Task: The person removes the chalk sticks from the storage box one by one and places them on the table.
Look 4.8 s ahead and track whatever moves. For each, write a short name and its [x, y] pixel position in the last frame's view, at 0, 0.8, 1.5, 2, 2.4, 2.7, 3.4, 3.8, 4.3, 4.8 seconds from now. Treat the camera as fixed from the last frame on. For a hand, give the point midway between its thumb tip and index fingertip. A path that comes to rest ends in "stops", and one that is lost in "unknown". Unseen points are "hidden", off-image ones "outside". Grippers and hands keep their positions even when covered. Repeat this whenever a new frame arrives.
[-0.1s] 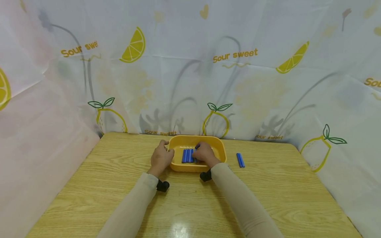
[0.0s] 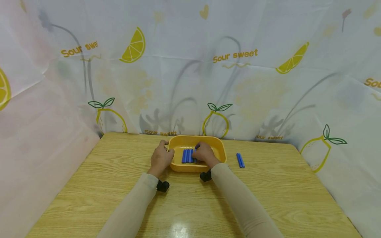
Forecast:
blue chalk stick: [193, 155] [194, 155] [193, 153] [197, 150] [198, 149] [203, 147] [212, 145] [221, 145] [230, 147] [240, 147]
right hand: [191, 153] [192, 153] [190, 149] [190, 146] [192, 145] [197, 142] [208, 139] [216, 140] [225, 141] [235, 142]

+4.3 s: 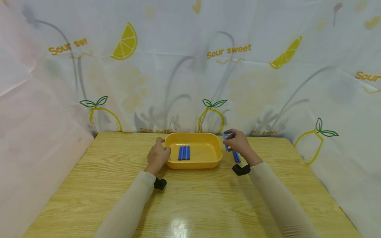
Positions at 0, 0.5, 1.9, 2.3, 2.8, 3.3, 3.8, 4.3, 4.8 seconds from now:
blue chalk stick: [226, 143] [235, 143] [239, 155] stops
right hand: [221, 138] [231, 138] [237, 151] [237, 152] [236, 151] [234, 149] [233, 145] [230, 141] [224, 138]

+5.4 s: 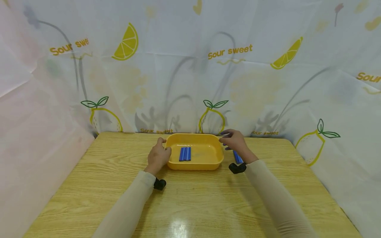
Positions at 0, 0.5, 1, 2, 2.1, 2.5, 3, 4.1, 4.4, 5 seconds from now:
right hand: [217, 137] [211, 137] [205, 139] [195, 145] [194, 144] [189, 145] [185, 145] [185, 147] [186, 150] [185, 150]

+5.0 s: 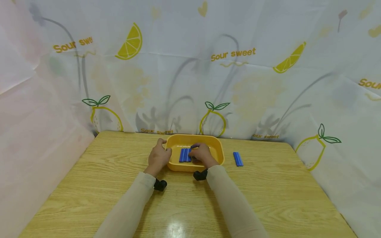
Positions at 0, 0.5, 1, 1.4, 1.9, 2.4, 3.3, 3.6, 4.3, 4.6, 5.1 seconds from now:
blue chalk stick: [190, 155] [190, 155] [191, 155] [191, 154] [190, 154] [190, 154] [190, 152] [191, 151] [194, 148] [196, 148] [201, 147]
right hand: [186, 151] [186, 152] [186, 153] [186, 152] [186, 151] [185, 151] [185, 148] [186, 147] [189, 145] [191, 144] [197, 143]

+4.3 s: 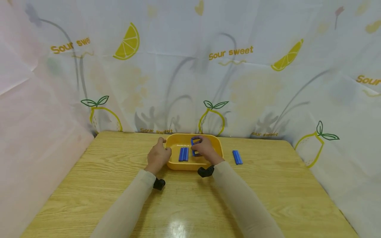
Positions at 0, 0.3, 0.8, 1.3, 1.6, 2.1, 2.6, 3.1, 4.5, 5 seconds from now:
blue chalk stick: [193, 147] [195, 147] [200, 146] [208, 145] [213, 143] [222, 142] [231, 146] [237, 151] [242, 157] [242, 157]
right hand: [188, 144] [191, 143] [196, 142] [203, 140] [208, 138] [217, 138] [227, 141] [233, 148] [239, 154] [238, 146]

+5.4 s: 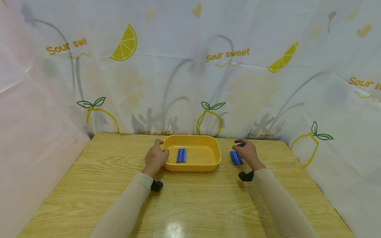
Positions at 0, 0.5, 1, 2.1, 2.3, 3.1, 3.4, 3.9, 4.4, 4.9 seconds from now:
right hand: [231, 145] [226, 141] [219, 137] [204, 138] [204, 138] [198, 140] [194, 141] [191, 143] [183, 145] [180, 144]

